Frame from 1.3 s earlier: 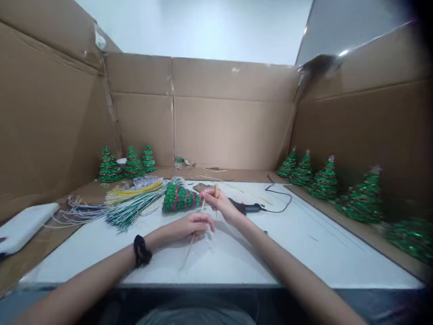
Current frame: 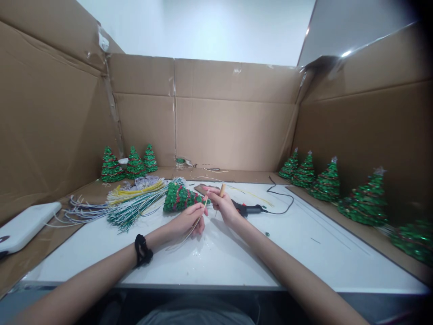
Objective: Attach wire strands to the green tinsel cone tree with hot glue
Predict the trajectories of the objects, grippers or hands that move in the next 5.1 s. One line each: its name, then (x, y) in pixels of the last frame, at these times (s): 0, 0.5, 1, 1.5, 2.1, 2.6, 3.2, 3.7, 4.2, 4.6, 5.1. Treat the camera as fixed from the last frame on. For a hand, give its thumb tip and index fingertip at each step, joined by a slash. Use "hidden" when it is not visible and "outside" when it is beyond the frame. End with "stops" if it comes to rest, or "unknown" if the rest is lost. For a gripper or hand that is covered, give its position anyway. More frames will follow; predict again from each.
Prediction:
thin pale wire strands: (193, 230) (195, 234) (195, 234) (194, 234) (194, 232) (190, 227) (188, 225) (206, 202) (217, 201) (227, 201) (242, 194)
wooden-handled awl: (222, 191) (219, 194) (220, 195) (220, 195) (220, 191) (222, 190) (223, 189) (237, 183) (240, 182) (202, 212) (212, 200)
right hand: (207, 193)/(203, 189) (206, 196)/(202, 190) (207, 197)/(204, 193) (207, 197)/(204, 196) (206, 192)/(204, 194) (208, 190)/(210, 194) (209, 191)/(212, 196) (221, 181)/(227, 187) (232, 177)/(233, 174) (204, 209)/(192, 200) (216, 196)/(209, 190)

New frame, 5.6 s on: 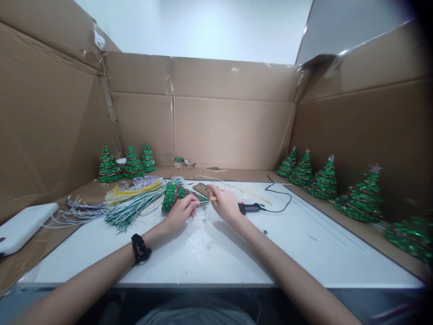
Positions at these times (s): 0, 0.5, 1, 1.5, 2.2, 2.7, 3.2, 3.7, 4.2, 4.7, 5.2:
green tinsel cone tree with red trim: (176, 195) (176, 195) (179, 194) (182, 191) (188, 201) (188, 202) (187, 202) (186, 202) (187, 203) stops
thin pale wire strands: (239, 198) (236, 203) (236, 208) (235, 209) (234, 206) (235, 206) (234, 206) (233, 209) (232, 212) hidden hidden
wooden-handled awl: (212, 199) (207, 203) (206, 205) (204, 206) (207, 205) (206, 207) (201, 209) (199, 208) (197, 208) (200, 208) (206, 206)
left hand: (198, 202)/(198, 207) (177, 199)/(172, 213) (171, 199)/(158, 214) (168, 187)/(166, 194) (185, 190)/(191, 196) (185, 192)/(191, 199) (186, 193)/(189, 200) (187, 194)/(190, 202) (188, 200)/(192, 203) stops
right hand: (209, 192)/(205, 191) (205, 197)/(203, 201) (208, 204)/(201, 204) (206, 207)/(199, 207) (203, 201)/(197, 201) (201, 202)/(196, 202) (201, 203)/(198, 205) (201, 203)/(196, 205) (201, 204)/(196, 206) (200, 200)/(198, 203) (210, 202)/(204, 203)

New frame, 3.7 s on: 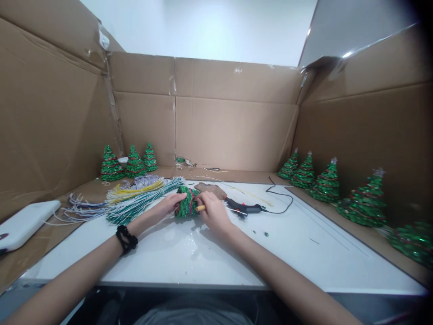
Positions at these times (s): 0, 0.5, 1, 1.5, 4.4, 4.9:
wooden-handled awl: (200, 209) (198, 209) (201, 209) (207, 206) hidden (249, 211)
right hand: (202, 203)/(197, 206) (202, 204)/(197, 206) (201, 201)/(199, 204) (211, 202)/(205, 203) (254, 212)/(238, 205) (246, 216)/(241, 210)

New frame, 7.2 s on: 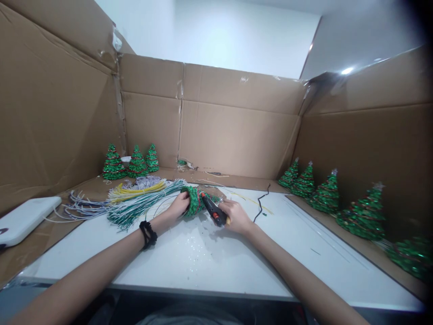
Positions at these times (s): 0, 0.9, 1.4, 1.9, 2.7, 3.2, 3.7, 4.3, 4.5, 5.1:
wooden-handled awl: (228, 220) (245, 205) (241, 208) (241, 204) (210, 198) (208, 200) (208, 198) (211, 201) stops
black hot glue gun: (214, 210) (236, 192) (233, 205) (234, 207) (240, 208) stops
right hand: (217, 220)/(222, 217) (241, 201)/(238, 198) (245, 209)/(235, 205) (247, 207)/(236, 204) (203, 191)/(203, 195) (203, 192)/(200, 197) (202, 191)/(202, 198) (200, 199)/(193, 193) (199, 200)/(193, 193) (197, 201)/(192, 194)

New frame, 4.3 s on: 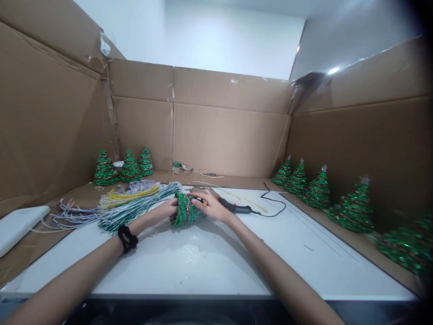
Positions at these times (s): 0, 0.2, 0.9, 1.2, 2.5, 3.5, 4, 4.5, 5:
left hand: (184, 211)/(186, 209) (184, 210)/(187, 209) (189, 210)/(193, 204) (187, 210)/(191, 205) (187, 211)/(192, 205) (190, 208)/(193, 202) (190, 209)/(194, 201) (190, 211)/(193, 203) (189, 211)/(192, 205)

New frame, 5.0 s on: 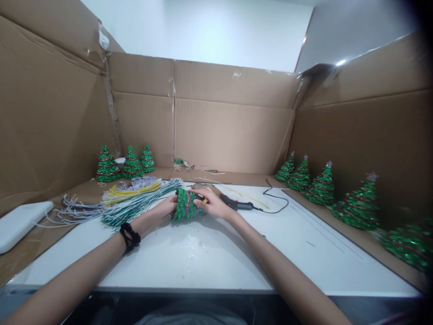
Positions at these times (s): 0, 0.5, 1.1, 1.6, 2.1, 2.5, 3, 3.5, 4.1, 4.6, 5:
wooden-handled awl: (204, 201) (213, 198) (226, 193) (225, 194) (218, 195) (210, 186) (216, 187) (216, 190) (215, 194) stops
left hand: (191, 207)/(194, 201) (187, 209)/(194, 202) (187, 209)/(195, 202) (188, 208)/(195, 203) (190, 207)/(195, 202) (192, 204)/(197, 202) (180, 195)/(183, 203) (185, 198)/(181, 205) (186, 198)/(186, 205) stops
right hand: (193, 201)/(187, 191) (207, 183)/(200, 181) (214, 183)/(211, 198) (212, 185)/(208, 200) (204, 184)/(199, 206) (198, 179)/(198, 199) (206, 180)/(201, 198) (205, 180)/(200, 198) (205, 184)/(199, 204) stops

